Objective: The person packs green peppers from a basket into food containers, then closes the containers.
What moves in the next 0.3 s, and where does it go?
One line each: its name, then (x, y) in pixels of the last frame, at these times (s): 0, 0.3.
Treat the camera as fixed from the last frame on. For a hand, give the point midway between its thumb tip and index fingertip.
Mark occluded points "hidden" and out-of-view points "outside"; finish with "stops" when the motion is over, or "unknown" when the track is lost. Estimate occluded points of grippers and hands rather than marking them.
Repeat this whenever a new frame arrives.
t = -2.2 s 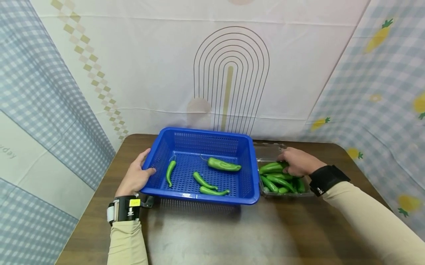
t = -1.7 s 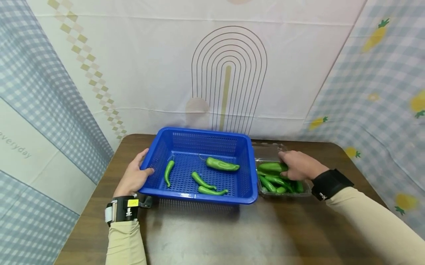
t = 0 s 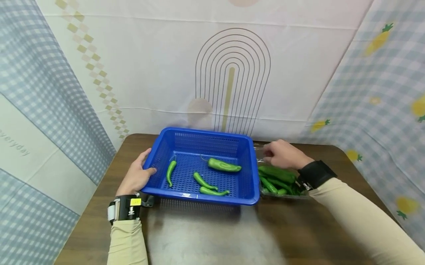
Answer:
right hand: (266, 160) (229, 155)

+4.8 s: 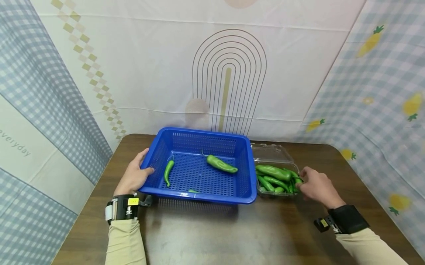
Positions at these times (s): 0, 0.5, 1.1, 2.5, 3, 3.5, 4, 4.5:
slender green pepper with stem: (168, 171) (168, 171) (168, 171) (164, 173) (177, 170) (178, 169) (178, 168) (200, 144)
right hand: (299, 181) (297, 180) (290, 166) (172, 170) (187, 168) (187, 168) (189, 168) (207, 152)

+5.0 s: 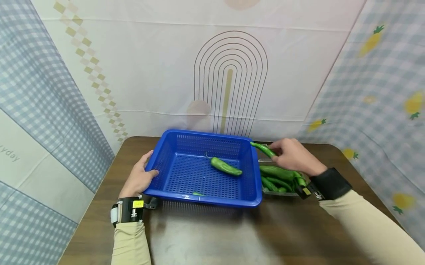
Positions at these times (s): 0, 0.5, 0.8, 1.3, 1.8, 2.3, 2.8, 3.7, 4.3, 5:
slender green pepper with stem: hidden (297, 168) (304, 179) (300, 180) (296, 174) (300, 177) hidden hidden hidden hidden

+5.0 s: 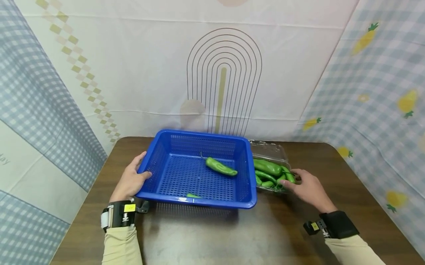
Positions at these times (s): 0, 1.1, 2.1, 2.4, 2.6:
right hand: (286, 176) (279, 172) (293, 176) (275, 159) unknown

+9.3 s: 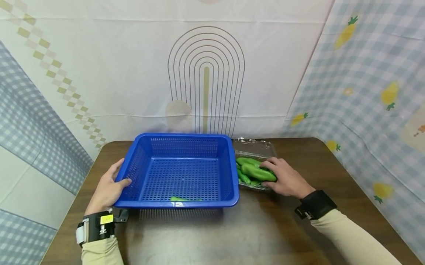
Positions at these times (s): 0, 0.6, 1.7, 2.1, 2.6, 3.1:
small thin green pepper: (180, 199) (180, 199) (180, 199) (180, 199) (182, 199) (200, 172)
right hand: (261, 176) (264, 176) (254, 160) (199, 188) (189, 196) (208, 173)

